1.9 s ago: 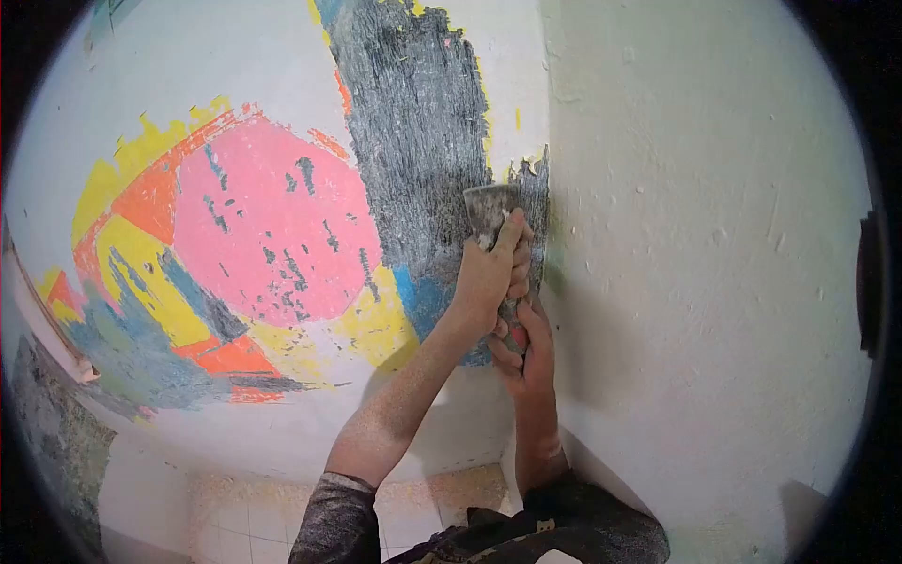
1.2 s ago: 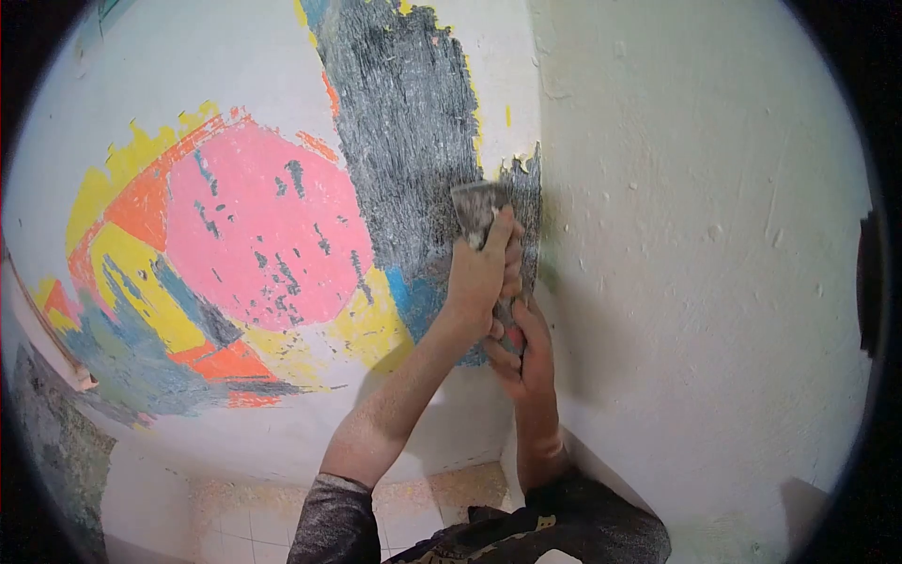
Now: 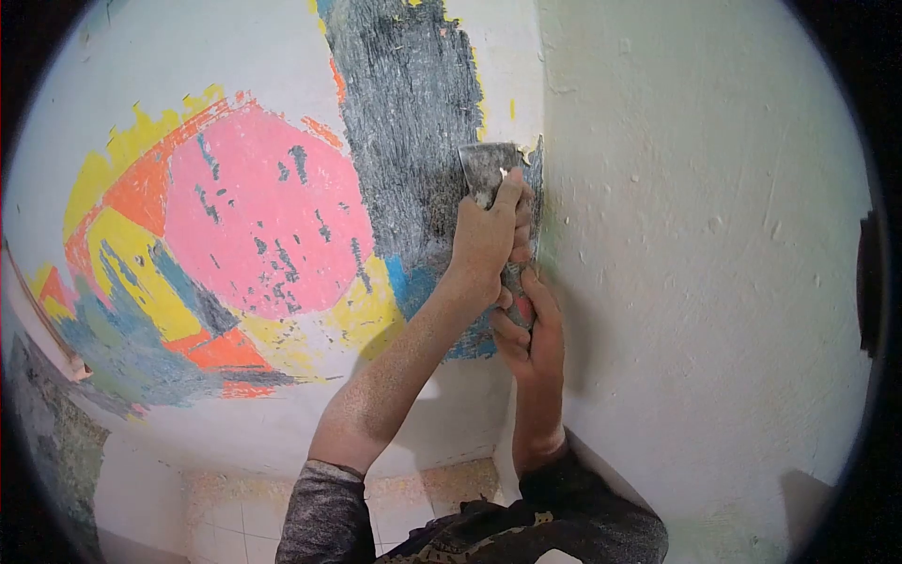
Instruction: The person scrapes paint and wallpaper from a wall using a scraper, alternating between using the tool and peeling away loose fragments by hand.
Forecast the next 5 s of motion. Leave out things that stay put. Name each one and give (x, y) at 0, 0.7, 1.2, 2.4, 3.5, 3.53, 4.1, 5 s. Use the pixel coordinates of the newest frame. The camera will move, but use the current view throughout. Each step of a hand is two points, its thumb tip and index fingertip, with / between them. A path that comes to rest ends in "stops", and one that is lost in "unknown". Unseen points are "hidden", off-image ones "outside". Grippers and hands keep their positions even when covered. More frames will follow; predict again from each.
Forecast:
metal paint scraper with grey and red handle: (505, 226) (502, 224) (496, 254) (510, 244) (517, 232) (520, 219) (513, 249) (510, 205)
left hand: (520, 177)/(526, 203) (520, 176)/(524, 200) (513, 205)/(521, 230) (532, 192)/(535, 217) (540, 185)/(540, 210) (542, 177)/(542, 202) (539, 207)/(539, 232) (543, 158)/(547, 188)
right hand: (527, 275)/(515, 271) (528, 271)/(518, 274) (521, 295)/(513, 301) (530, 280)/(516, 283) (537, 277)/(524, 278) (539, 272)/(526, 273) (532, 287)/(525, 293) (526, 256)/(520, 270)

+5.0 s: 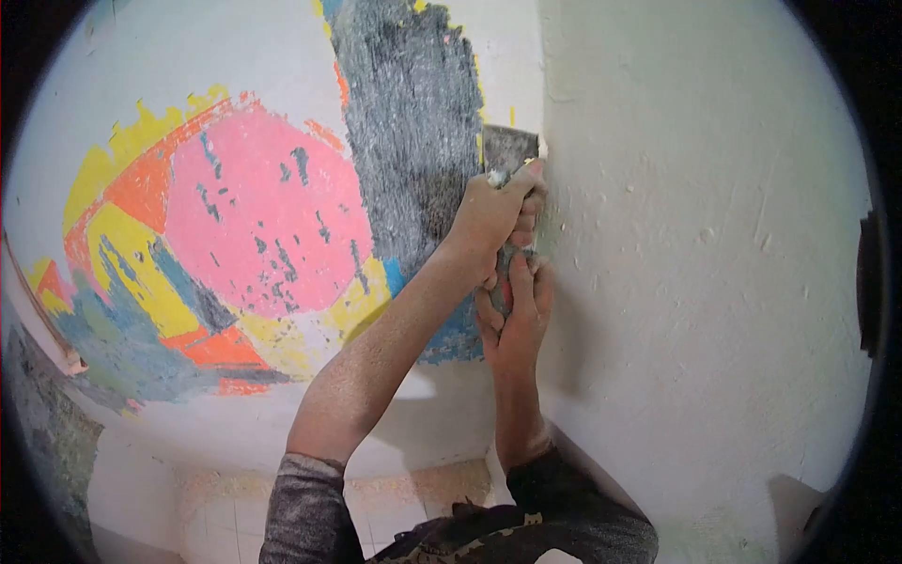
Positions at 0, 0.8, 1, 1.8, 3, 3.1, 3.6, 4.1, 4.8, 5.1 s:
metal paint scraper with grey and red handle: (507, 211) (522, 331) (523, 318) (510, 318) (507, 317) (507, 317) (506, 319) (509, 317) (499, 273) (487, 269)
left hand: (541, 166)/(544, 195) (532, 166)/(534, 130) (530, 165)/(534, 136) (525, 150)/(532, 133) (533, 158)/(538, 137) (532, 159)/(538, 137) (533, 156)/(538, 137) (529, 144)/(531, 127) (486, 234)/(520, 241) (485, 223)/(519, 241)
right hand: (522, 262)/(516, 275) (517, 373)/(527, 380) (517, 361)/(526, 367) (509, 360)/(519, 366) (508, 358)/(518, 366) (507, 358)/(518, 366) (506, 358)/(517, 365) (507, 358)/(518, 366) (520, 307)/(508, 281) (509, 305)/(493, 277)

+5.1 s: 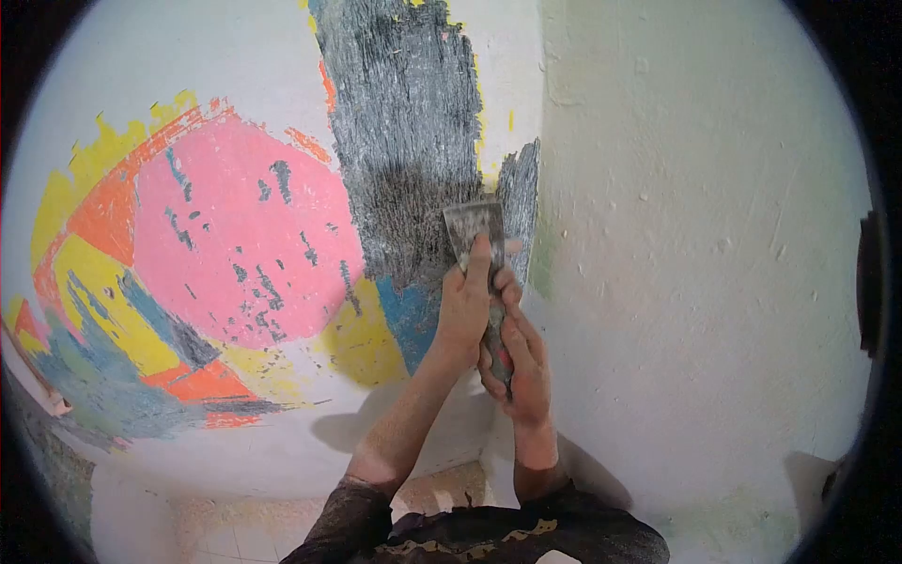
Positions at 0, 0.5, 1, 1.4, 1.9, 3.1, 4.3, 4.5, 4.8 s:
metal paint scraper with grey and red handle: (486, 282) (477, 285) (479, 272) (486, 261) (498, 268) (491, 273) (492, 245) (482, 267) (483, 277)
left hand: (485, 235)/(516, 249) (476, 236)/(506, 247) (478, 226)/(509, 241) (490, 208)/(513, 226) (495, 213)/(523, 231) (490, 219)/(515, 231) (494, 185)/(514, 200) (485, 208)/(504, 220) (484, 220)/(505, 233)
right hand: (513, 317)/(492, 289) (503, 329)/(481, 310) (512, 303)/(485, 297) (521, 290)/(491, 286) (533, 309)/(507, 298) (520, 307)/(496, 299) (520, 283)/(494, 281) (518, 295)/(492, 297) (516, 299)/(490, 301)

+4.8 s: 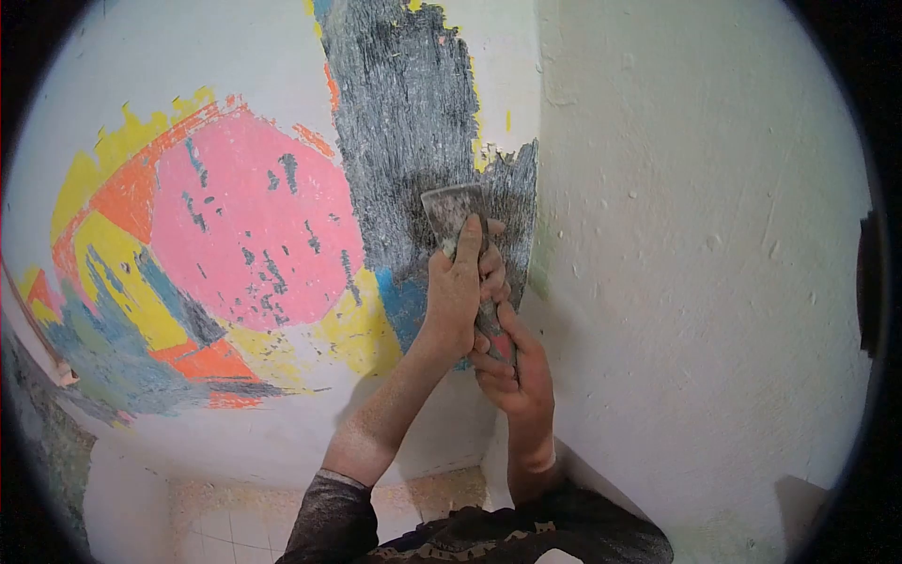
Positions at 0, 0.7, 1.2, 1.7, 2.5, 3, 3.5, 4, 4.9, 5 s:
metal paint scraper with grey and red handle: (476, 272) (482, 262) (481, 257) (480, 247) (473, 261) (470, 263) (510, 260) (502, 250) (506, 262) (509, 260)
left hand: (478, 216)/(501, 230) (484, 208)/(504, 220) (483, 200)/(505, 215) (483, 193)/(504, 208) (476, 207)/(497, 221) (475, 208)/(497, 221) (495, 229)/(531, 246) (498, 187)/(534, 207) (503, 191)/(536, 227) (503, 191)/(537, 228)
right hand: (510, 297)/(483, 297) (512, 294)/(493, 295) (518, 298)/(489, 306) (518, 283)/(490, 293) (510, 293)/(485, 300) (501, 301)/(476, 303) (504, 322)/(527, 278) (510, 307)/(503, 274) (507, 304)/(521, 312) (511, 304)/(525, 312)

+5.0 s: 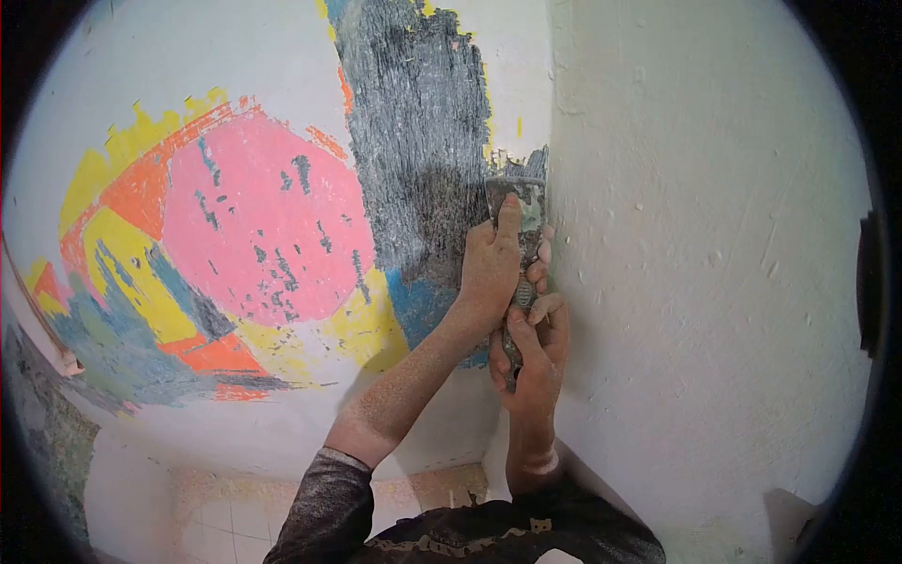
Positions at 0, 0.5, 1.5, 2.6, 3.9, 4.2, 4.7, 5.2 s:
metal paint scraper with grey and red handle: (517, 265) (513, 263) (515, 232) (514, 266) (520, 241) (518, 257) (499, 259) (487, 266)
left hand: (513, 197)/(545, 234) (513, 201)/(538, 245) (512, 160)/(547, 203) (517, 199)/(540, 242) (518, 175)/(547, 217) (515, 189)/(545, 227) (506, 202)/(520, 235) (488, 196)/(516, 235)
right hand: (518, 308)/(531, 317) (507, 308)/(523, 318) (510, 284)/(527, 294) (509, 308)/(523, 314) (511, 292)/(528, 308) (505, 304)/(523, 313) (500, 297)/(503, 288) (492, 306)/(504, 306)

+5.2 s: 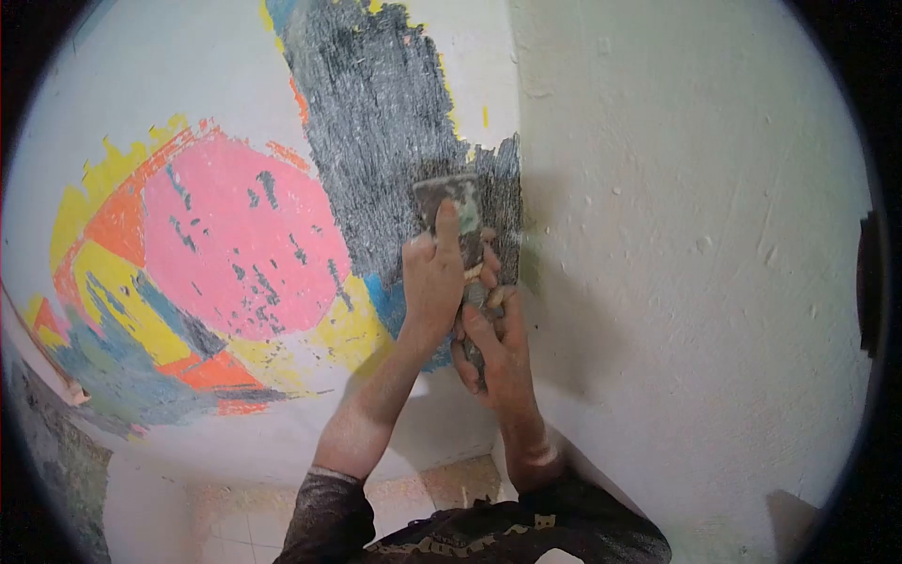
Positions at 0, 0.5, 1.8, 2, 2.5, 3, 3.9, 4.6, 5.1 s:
metal paint scraper with grey and red handle: (462, 265) (457, 245) (463, 247) (462, 254) (467, 259) (479, 237) (486, 235) (488, 219) (491, 253)
left hand: (456, 192)/(492, 229) (439, 183)/(482, 221) (450, 180)/(490, 220) (443, 192)/(484, 227) (456, 191)/(483, 222) (470, 166)/(502, 206) (472, 171)/(507, 210) (478, 148)/(506, 192) (487, 174)/(515, 217)
right hand: (470, 306)/(485, 305) (476, 286)/(475, 286) (486, 284)/(473, 260) (485, 283)/(471, 265) (485, 283)/(472, 261) (497, 265)/(467, 284) (501, 264)/(479, 282) (504, 250)/(477, 272) (508, 269)/(483, 287)

